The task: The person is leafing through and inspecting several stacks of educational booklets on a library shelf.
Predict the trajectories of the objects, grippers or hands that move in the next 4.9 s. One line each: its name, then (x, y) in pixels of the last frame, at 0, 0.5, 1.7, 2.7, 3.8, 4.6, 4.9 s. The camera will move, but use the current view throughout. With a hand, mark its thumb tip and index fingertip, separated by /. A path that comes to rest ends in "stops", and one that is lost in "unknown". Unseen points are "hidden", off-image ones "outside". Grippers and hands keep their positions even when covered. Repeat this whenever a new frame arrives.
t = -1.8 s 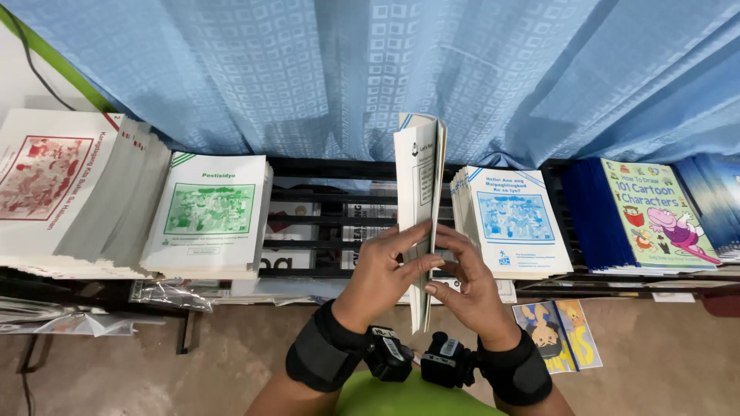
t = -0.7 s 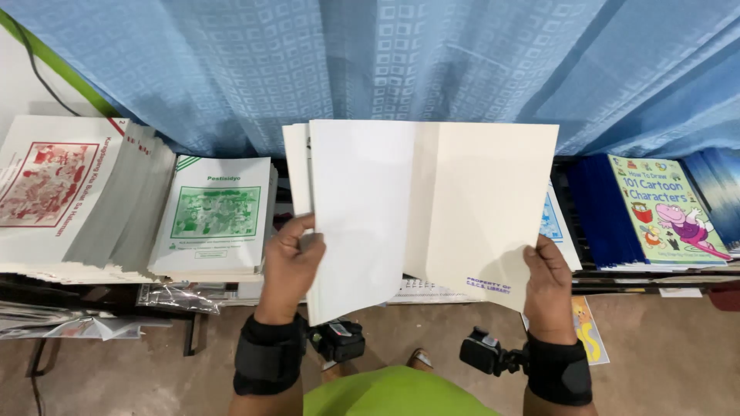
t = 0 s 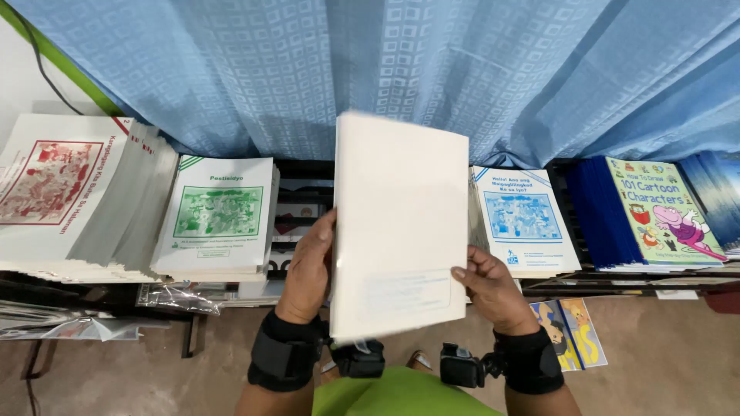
white and blue "Who Am I?" booklet: (401, 225) (445, 199) (537, 220) (529, 226) stops
white and green "Pestisidyo" booklet: (215, 215) (215, 215) (215, 215) (215, 215) (274, 206) (450, 205) (457, 219)
left hand: (330, 229)/(349, 206) (443, 270)/(427, 209) (483, 234)/(483, 221) (223, 263)/(196, 258) (241, 257)/(243, 237) (456, 268)/(448, 226) (456, 267)/(465, 231)
right hand: (456, 271)/(450, 249) (445, 275)/(446, 265) (552, 260)/(557, 252) (433, 264)/(430, 257) (352, 243)/(349, 241) (441, 293)/(447, 242) (451, 294)/(457, 243)

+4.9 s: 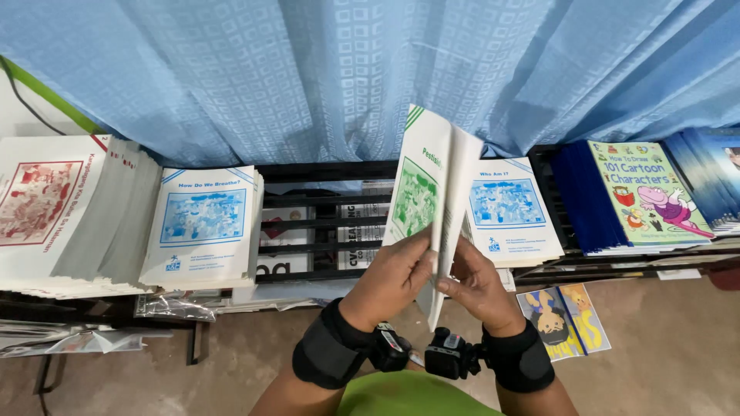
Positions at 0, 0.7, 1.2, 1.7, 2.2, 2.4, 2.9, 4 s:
white and green "Pestisidyo" booklet: (430, 208) (393, 228) (416, 197) (427, 210) (405, 195) (394, 210) (405, 212) (391, 218)
left hand: (437, 256)/(444, 220) (274, 255)/(256, 212) (444, 261)/(428, 222) (423, 254)/(426, 228) (309, 235)/(314, 216) (281, 237)/(288, 227) (388, 257)/(398, 218) (321, 248)/(323, 234)
right hand: (439, 283)/(442, 233) (507, 247)/(499, 229) (443, 262)/(444, 226) (434, 279)/(440, 228) (517, 232)/(511, 214) (514, 239)/(506, 224) (449, 256)/(447, 238) (493, 241)/(485, 223)

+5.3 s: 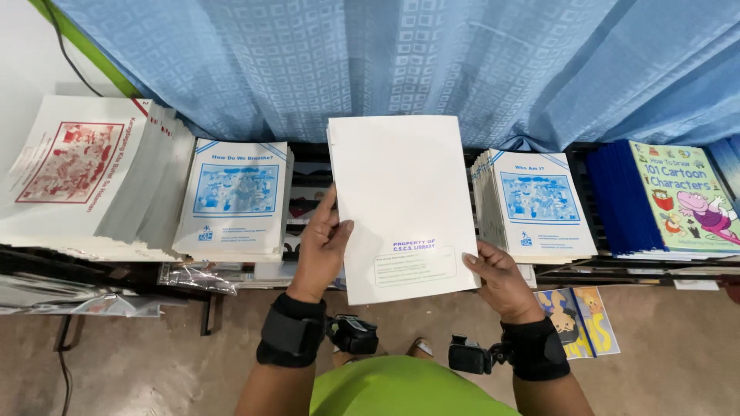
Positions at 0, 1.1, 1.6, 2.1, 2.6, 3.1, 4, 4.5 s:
white and green "Pestisidyo" booklet: (404, 208) (554, 228) (535, 209) (543, 210) stops
white and blue "How Do We Breathe?" booklet: (234, 198) (234, 198) (234, 198) (234, 198) (234, 198) (245, 197) (402, 162) (461, 175)
left hand: (351, 226)/(335, 185) (510, 236)/(510, 213) (500, 229)/(480, 203) (462, 229)/(445, 214) (232, 241)/(181, 240) (233, 244)/(214, 241) (436, 250)/(407, 182) (475, 251)/(466, 201)
right hand: (466, 258)/(455, 247) (579, 260)/(599, 239) (559, 232)/(562, 222) (573, 234)/(575, 222) (457, 241)/(456, 234) (352, 278)/(347, 271) (446, 247)/(444, 214) (464, 275)/(468, 210)

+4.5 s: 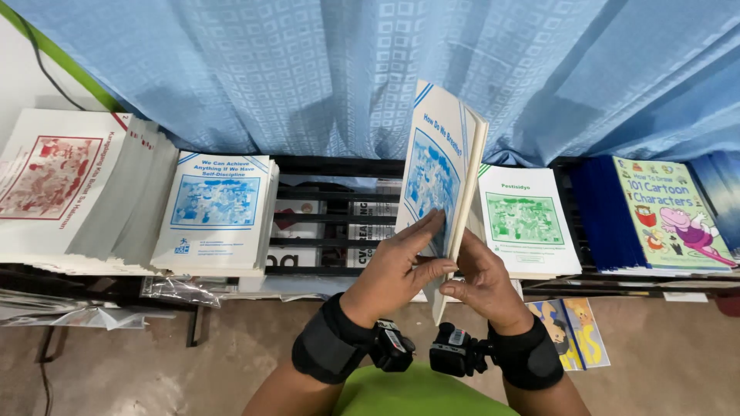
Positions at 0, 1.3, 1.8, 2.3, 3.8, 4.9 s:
white and blue "How Do We Breathe?" booklet: (437, 191) (394, 213) (397, 217) (393, 217) (390, 208) (356, 215)
left hand: (452, 267)/(443, 215) (411, 251)/(398, 218) (378, 252)/(384, 226) (283, 241)/(287, 236) (296, 227)/(300, 210) (378, 253)/(373, 212)
right hand: (442, 289)/(448, 223) (406, 279)/(408, 223) (436, 252)/(428, 228) (503, 246)/(499, 231) (508, 231)/(502, 215) (375, 274)/(376, 227)

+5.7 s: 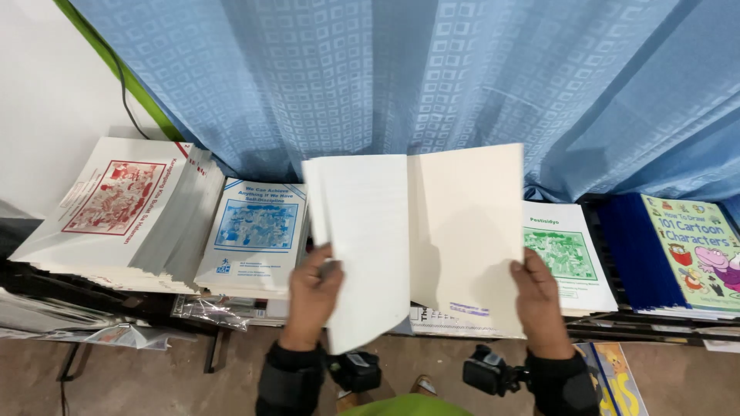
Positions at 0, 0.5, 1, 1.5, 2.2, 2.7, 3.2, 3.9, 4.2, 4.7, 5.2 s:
white and blue "How Do We Breathe?" booklet: (413, 243) (399, 247) (414, 244) (461, 222) (566, 277) (549, 269) (567, 260) stops
white and blue "We Can Achieve Anything If We Have Self-Discipline" booklet: (253, 235) (253, 235) (253, 235) (253, 235) (253, 235) (253, 235) (253, 235) (264, 235) (266, 206) (422, 221) (481, 241)
left hand: (340, 266)/(343, 245) (358, 266)/(366, 250) (363, 261)/(334, 220) (446, 258)/(447, 229) (532, 279)/(527, 251) (518, 279)/(496, 255) (351, 261)/(331, 248) (257, 277)/(228, 270) (257, 263)/(258, 252) (366, 262)/(348, 218) (490, 306)/(476, 252)
right hand: (514, 265)/(504, 248) (459, 278)/(454, 248) (469, 281)/(459, 265) (474, 308)/(488, 293) (597, 305)/(604, 293) (591, 295)/(587, 286) (582, 290)/(584, 288) (348, 312)/(344, 307) (378, 278)/(376, 268) (446, 278)/(443, 258) (466, 328)/(478, 263)

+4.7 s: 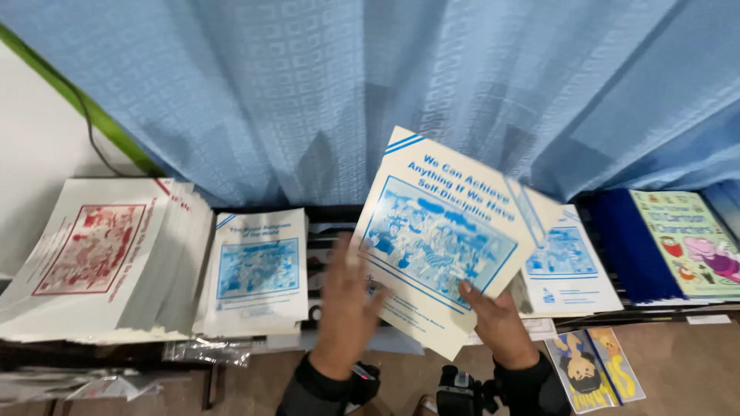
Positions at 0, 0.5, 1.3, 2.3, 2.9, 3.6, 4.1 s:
white and blue "We Can Achieve Anything If We Have Self-Discipline" booklet: (442, 243) (542, 280) (492, 298) (524, 299) (473, 289) (485, 292) (500, 291)
left hand: (388, 291)/(365, 247) (532, 333)/(504, 273) (357, 312)/(340, 257) (490, 314)/(495, 284) (338, 299)/(338, 298) (495, 322)/(471, 278) (492, 324)/(483, 283)
right hand: (464, 293)/(458, 273) (502, 352)/(502, 280) (564, 297)/(554, 277) (504, 334)/(504, 279) (564, 300)/(554, 279) (485, 335)/(480, 290) (485, 338)/(485, 290)

